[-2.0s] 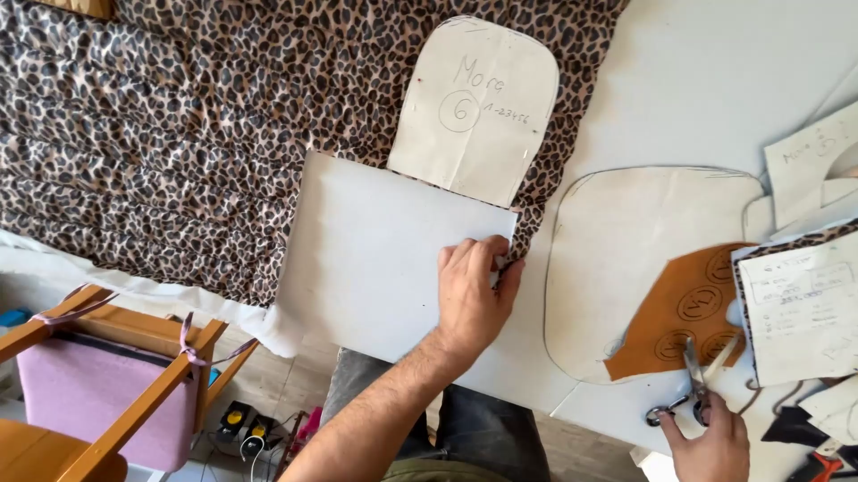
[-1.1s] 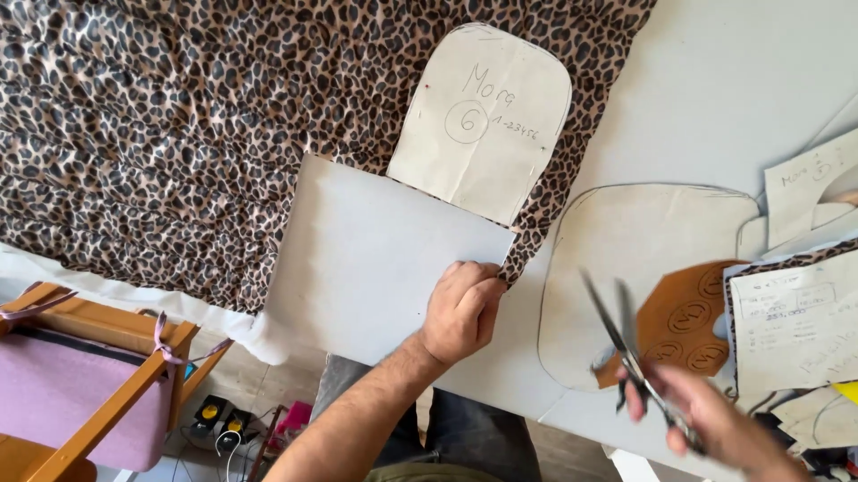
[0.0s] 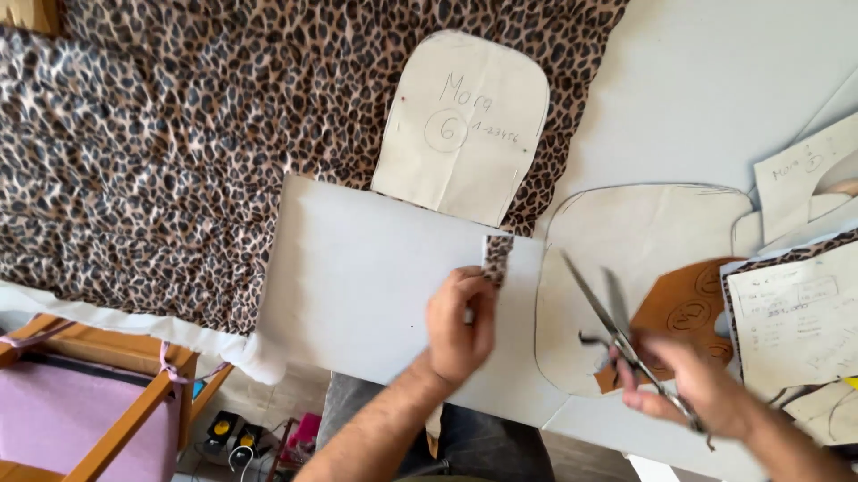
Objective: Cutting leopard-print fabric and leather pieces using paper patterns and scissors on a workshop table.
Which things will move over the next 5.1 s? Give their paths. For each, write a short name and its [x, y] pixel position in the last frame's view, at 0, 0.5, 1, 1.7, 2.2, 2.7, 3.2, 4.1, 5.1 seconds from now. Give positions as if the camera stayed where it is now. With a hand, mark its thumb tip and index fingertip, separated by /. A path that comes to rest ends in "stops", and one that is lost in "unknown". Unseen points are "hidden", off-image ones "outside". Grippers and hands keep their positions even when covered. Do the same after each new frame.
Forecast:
metal scissors with black handles: [626, 351] [514, 418] [478, 371] [489, 279] [487, 274] [488, 273] [513, 237] [527, 220] [539, 207]
narrow leopard-print fabric strip: [495, 261] [641, 228] stops
left hand: [497, 297]/[508, 291] [431, 245]/[423, 208] [464, 215]/[440, 243] [506, 202]/[482, 175] [508, 202]/[488, 182] [505, 203]/[484, 184] [516, 194]/[492, 184] [491, 219]/[477, 214] [494, 227]/[481, 224]
right hand: [620, 392]/[618, 373] [500, 452]/[490, 421] [451, 395]/[452, 380] [461, 310]/[459, 296] [460, 298]/[464, 287] [461, 301]/[465, 294] [479, 259]/[485, 251] [488, 245]/[496, 249] [506, 234]/[517, 246]

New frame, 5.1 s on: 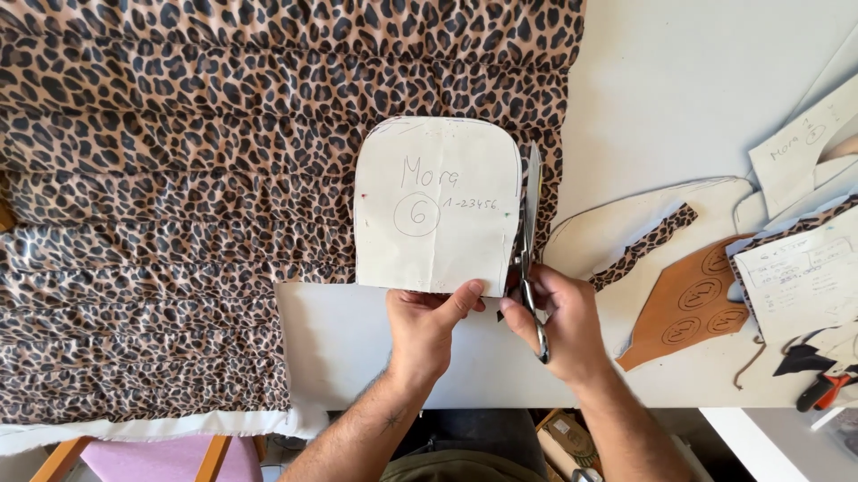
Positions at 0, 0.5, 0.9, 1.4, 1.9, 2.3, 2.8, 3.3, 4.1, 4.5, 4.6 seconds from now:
metal scissors with black handles: [527, 261] [537, 238] [561, 236] [578, 206] [619, 169] [640, 165] [586, 151] [599, 134] [558, 111] [520, 115] [519, 111]
rounded paper pattern marked Mora 6: [437, 206] [435, 207] [435, 209] [434, 212] [432, 217] [418, 218] [419, 224] [415, 229] [409, 241] stops
left hand: [487, 284]/[474, 280] [487, 284]/[474, 278] [486, 287]/[473, 279] [485, 288]/[476, 287] [485, 291]/[475, 287] [482, 293]/[473, 288] [481, 299]/[471, 285] stops
right hand: [498, 298]/[512, 303] [508, 278]/[520, 281] [542, 277]/[552, 273] [571, 251]/[575, 234] [635, 212]/[649, 194] [667, 221]/[660, 198] [614, 204]/[645, 187] [633, 172]/[656, 151] [598, 132]/[601, 109] [563, 138]/[566, 108] [560, 125]/[566, 104]

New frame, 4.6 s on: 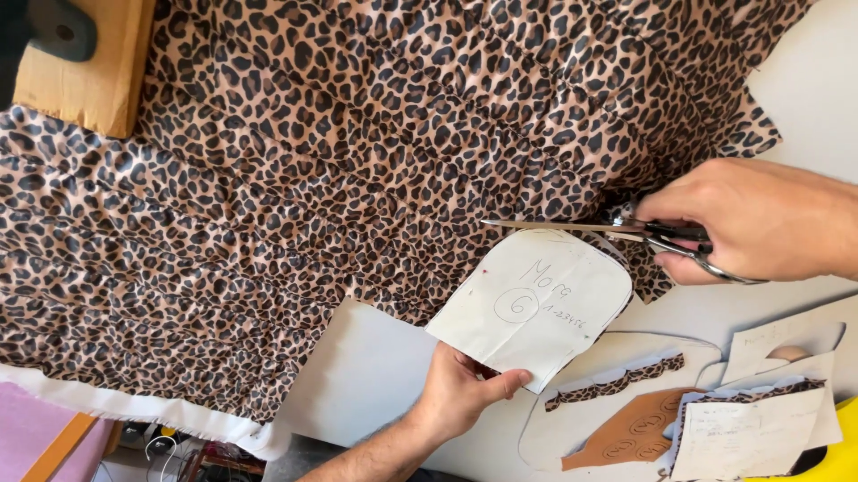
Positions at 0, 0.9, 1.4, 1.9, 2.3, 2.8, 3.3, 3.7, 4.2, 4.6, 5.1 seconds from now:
metal scissors with black handles: [623, 229] [609, 220] [685, 433] [375, 453] [374, 400] [394, 374] [397, 366] [423, 331] [415, 319] [443, 303] [437, 294]
rounded paper pattern marked Mora 6: [532, 307] [537, 309] [528, 288] stops
left hand: [529, 375]/[516, 359] [533, 371]/[522, 345] [497, 410]/[489, 372] [392, 316]/[396, 314] [395, 321]/[400, 316] [404, 309]/[398, 316] [399, 322]/[407, 325] [394, 334]/[409, 327] [400, 327]/[402, 322] [391, 332]/[396, 332] [391, 323]/[394, 322]
right hand: [659, 256]/[665, 242] [686, 233]/[653, 199] [674, 467]/[657, 452] [342, 475]/[347, 459] [334, 409]/[342, 385] [357, 379]/[362, 369] [352, 377]/[358, 367] [372, 348]/[374, 345] [361, 343]/[361, 343] [385, 340]/[385, 331] [371, 325]/[377, 309]

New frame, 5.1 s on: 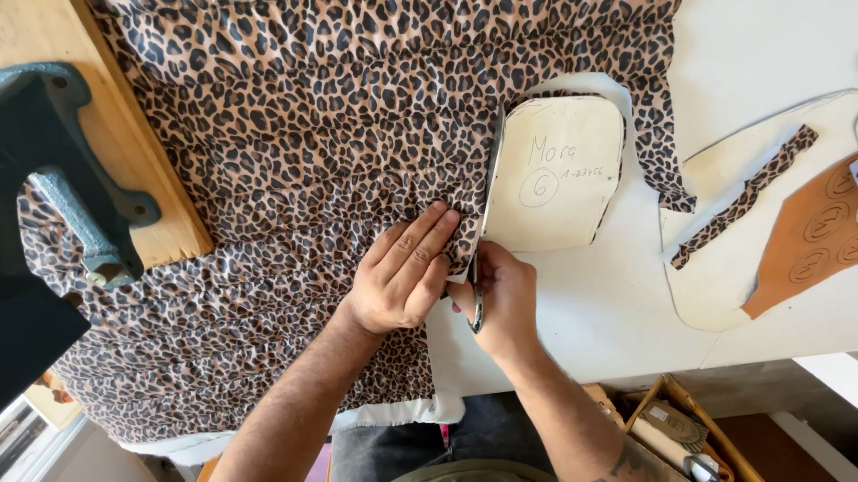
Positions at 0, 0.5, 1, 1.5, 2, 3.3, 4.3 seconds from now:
metal scissors with black handles: [484, 225] [487, 220] [490, 210] [489, 199] [490, 366] [745, 272] [745, 272]
rounded paper pattern marked Mora 6: [552, 174] [552, 174] [552, 174] [552, 174] [552, 174] [579, 310] [672, 476]
rounded leopard-print fabric piece: hidden hidden hidden hidden [562, 180] [578, 303] [664, 461]
left hand: [443, 263]/[451, 263] [438, 261]/[447, 261] [425, 268]/[437, 263] [422, 270]/[436, 263] [428, 266]/[441, 250] [571, 322]/[544, 279] outside
right hand: [458, 280]/[456, 266] [455, 265]/[456, 263] [451, 259]/[450, 258] [443, 237]/[447, 242] [475, 410]/[489, 390] [720, 374]/[719, 381] outside

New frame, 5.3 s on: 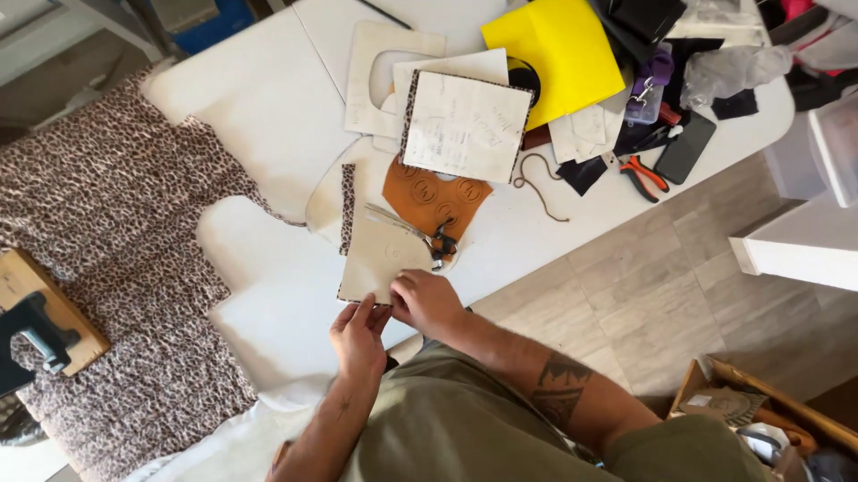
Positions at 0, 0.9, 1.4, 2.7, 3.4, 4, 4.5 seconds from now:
rounded paper pattern marked Mora 6: [385, 258] [393, 252] [401, 325] [390, 278] [351, 281] stops
rounded leopard-print fabric piece: [382, 261] [392, 247] [392, 311] [388, 274] [273, 311] [406, 233] [406, 233]
left hand: [370, 299]/[369, 311] [350, 297]/[342, 297] [378, 337]/[358, 283] [370, 299]/[357, 287] [271, 318]/[263, 324] [343, 297]/[324, 281] [372, 309]/[360, 293]
right hand: [392, 299]/[400, 301] [487, 220]/[483, 223] [426, 305]/[424, 288] [503, 227]/[506, 228] [384, 291]/[400, 273] [484, 190]/[497, 183] [496, 155]/[501, 147]

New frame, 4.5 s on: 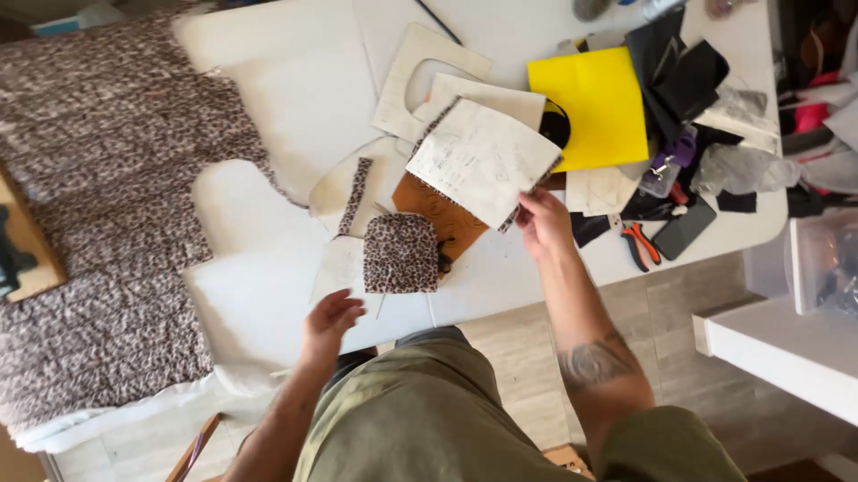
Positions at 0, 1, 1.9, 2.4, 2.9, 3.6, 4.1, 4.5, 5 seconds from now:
rectangular paper pattern with notes: [483, 161] [323, 272] [379, 281] [362, 271] [365, 301] [329, 339] [351, 344] [383, 302] [377, 287]
rectangular leopard-print fabric piece: [483, 161] [323, 272] [376, 280] [358, 267] [360, 293] [327, 291] [346, 290] [385, 255] [367, 244]
left hand: [359, 311]/[349, 292] [349, 316]/[342, 298] [393, 312]/[390, 294] [376, 320]/[375, 304] [374, 365]/[380, 342] [311, 326]/[307, 286] [345, 313]/[352, 274] [365, 279]/[376, 248] [353, 275]/[337, 243]
right hand: [516, 193]/[522, 186] [393, 312]/[390, 312] [442, 317]/[438, 317] [528, 256]/[529, 257] [426, 269]/[409, 254] [347, 300]/[344, 298] [372, 295]/[376, 293] [489, 254]/[491, 259] [412, 283]/[416, 264]

